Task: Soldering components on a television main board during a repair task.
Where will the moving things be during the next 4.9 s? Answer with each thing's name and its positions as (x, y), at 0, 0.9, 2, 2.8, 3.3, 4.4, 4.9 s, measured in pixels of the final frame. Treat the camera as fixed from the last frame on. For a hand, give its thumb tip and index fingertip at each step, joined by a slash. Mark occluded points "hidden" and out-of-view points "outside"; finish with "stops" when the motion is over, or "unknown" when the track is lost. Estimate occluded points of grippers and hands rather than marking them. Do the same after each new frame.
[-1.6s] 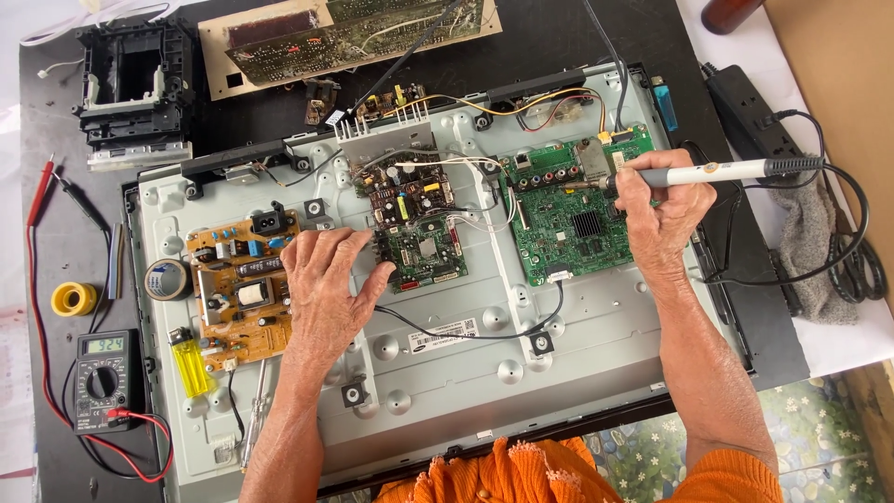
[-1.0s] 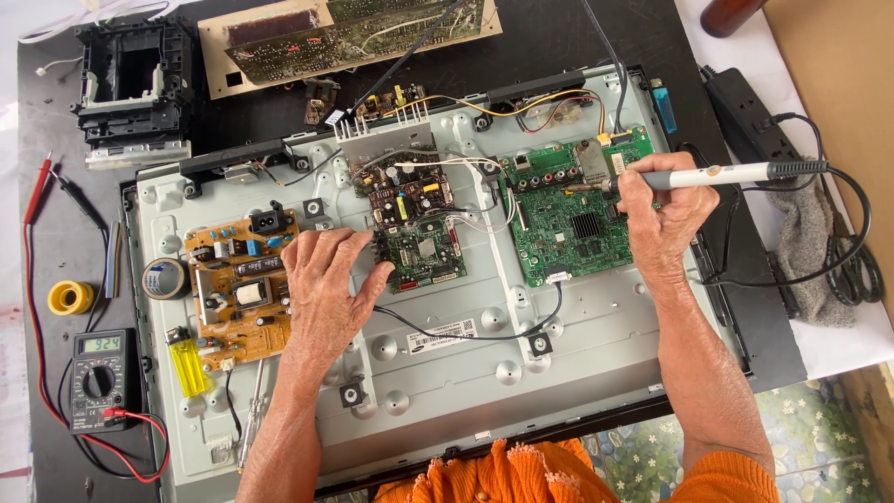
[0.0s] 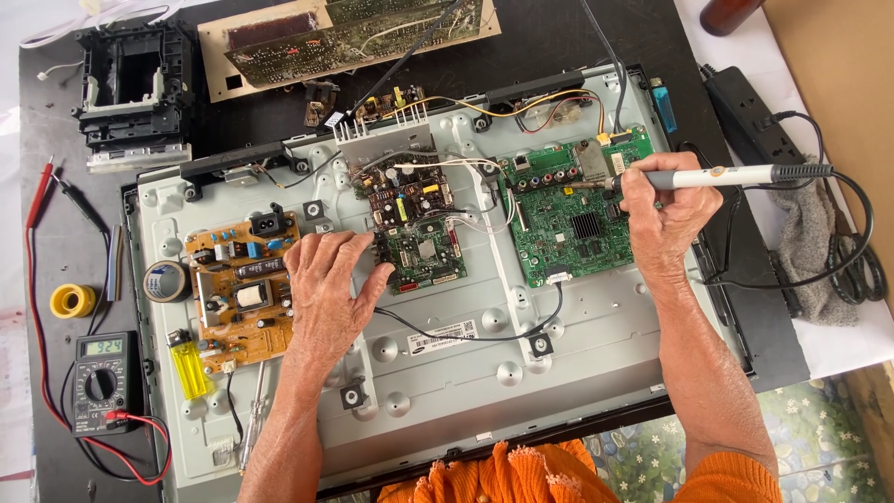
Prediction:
white and grey soldering iron: (700, 177) (691, 180) (678, 185) stops
right hand: (627, 166)/(632, 171) (617, 171)/(622, 175) (605, 179)/(612, 179) (605, 178)/(611, 181) (614, 184)/(618, 179) (618, 183)/(619, 178) (609, 178)/(615, 180)

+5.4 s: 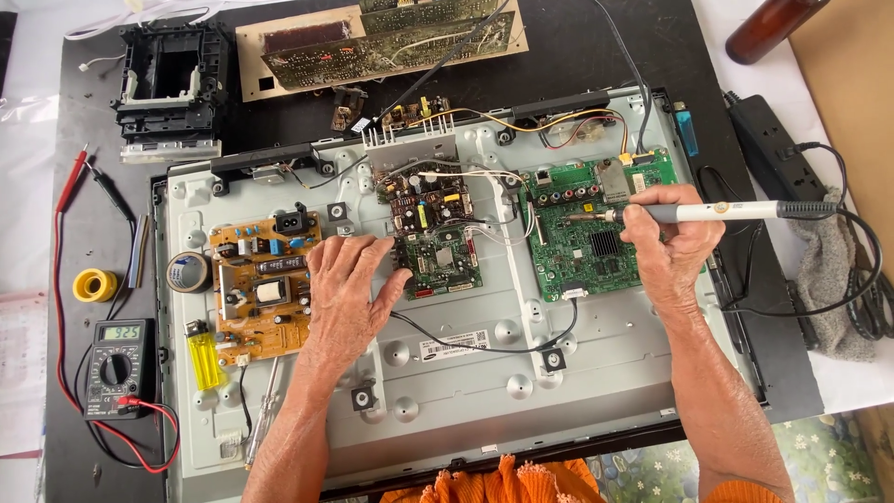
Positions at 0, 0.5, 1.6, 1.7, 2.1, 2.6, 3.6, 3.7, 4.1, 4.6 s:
white and grey soldering iron: (704, 211) (707, 219) (740, 216) (735, 211) (634, 229) (546, 224) (536, 190) (545, 193) (522, 228) (515, 239)
left hand: (407, 270)/(392, 243) (409, 269)/(394, 244) (410, 269)/(393, 243) (412, 271)/(395, 244) (401, 265)/(388, 243) (391, 263)/(381, 242) (412, 294)/(391, 242) stops
right hand: (631, 200)/(634, 202) (630, 204)/(638, 208) (663, 208)/(661, 202) (658, 205)/(653, 199) (539, 228)/(547, 211) (459, 223)/(467, 195) (463, 221)/(468, 203) (473, 221)/(479, 207) (456, 241)/(462, 218) (452, 246)/(458, 228)

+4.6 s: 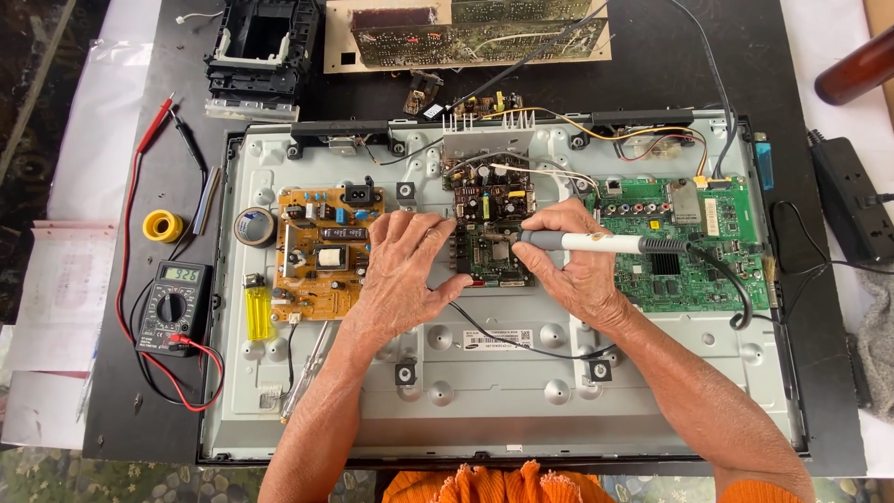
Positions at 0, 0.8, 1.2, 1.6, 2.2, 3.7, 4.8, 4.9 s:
white and grey soldering iron: (583, 242) (575, 246) (570, 251) (569, 253) (569, 253) (812, 266) (446, 193) (432, 197)
left hand: (464, 276)/(455, 224) (463, 276)/(457, 224) (464, 276)/(457, 225) (463, 278)/(457, 223) (465, 275)/(458, 225) (480, 273)/(466, 225) (403, 386)/(382, 356) (372, 370)/(344, 338)
right hand: (516, 239)/(525, 223) (516, 238)/(525, 223) (515, 240)/(520, 227) (509, 246)/(516, 229) (509, 245)/(517, 230) (680, 234)/(704, 212) (374, 212)/(345, 167) (356, 218)/(337, 176)

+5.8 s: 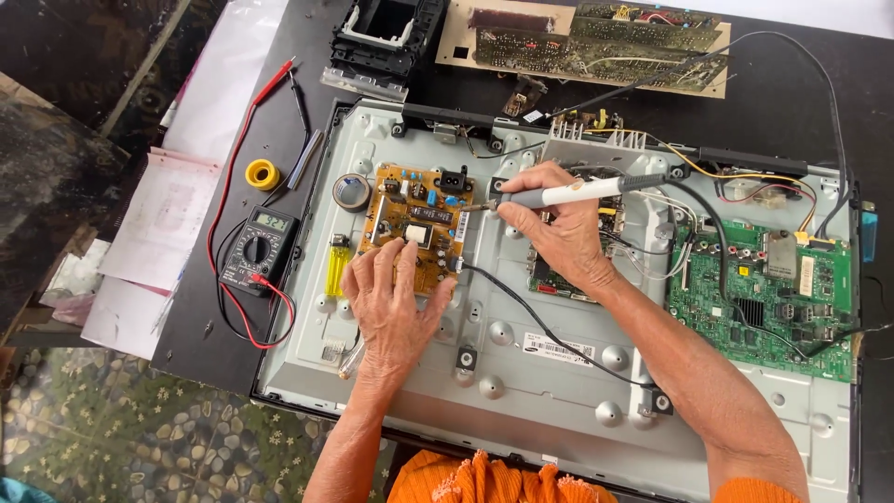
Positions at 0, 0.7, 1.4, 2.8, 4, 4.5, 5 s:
white and grey soldering iron: (564, 194) (552, 200) (550, 211) (556, 212) (549, 218) stops
right hand: (496, 203)/(501, 187) (494, 203)/(499, 185) (491, 209)/(497, 191) (500, 205)/(504, 193) (488, 224)/(490, 211) (487, 227)/(493, 216) (488, 227)/(493, 217)

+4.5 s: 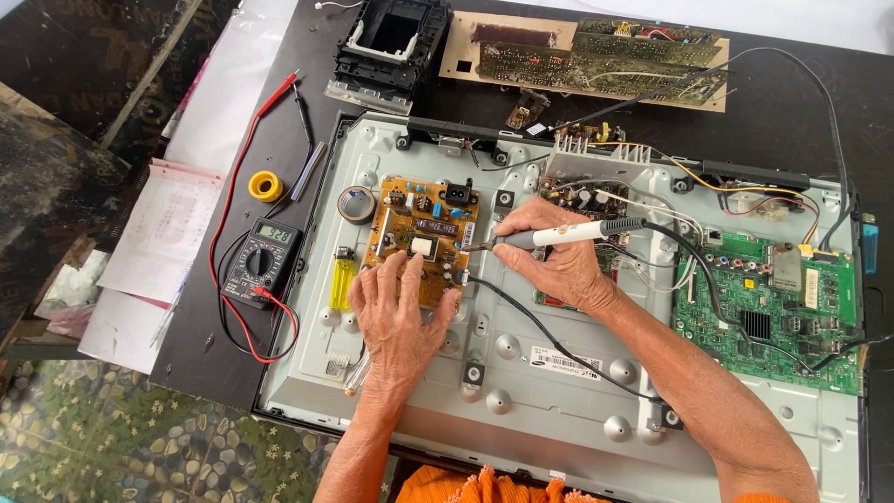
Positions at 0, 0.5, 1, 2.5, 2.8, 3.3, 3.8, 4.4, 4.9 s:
white and grey soldering iron: (552, 236) (552, 234) (553, 235) outside outside outside (892, 327) stops
left hand: (456, 286)/(421, 259) (456, 285)/(421, 258) (456, 285)/(421, 258) (462, 295)/(423, 263) (491, 289)/(458, 253) (486, 269)/(463, 245) (462, 260)/(449, 246) (464, 262)/(450, 250) (467, 261)/(452, 254)
right hand: (489, 243)/(496, 232) (490, 242)/(495, 233) (490, 246)/(496, 239) (855, 290)/(831, 281) (864, 307)/(853, 305) (828, 299)/(827, 296) (821, 296)/(822, 293) stops

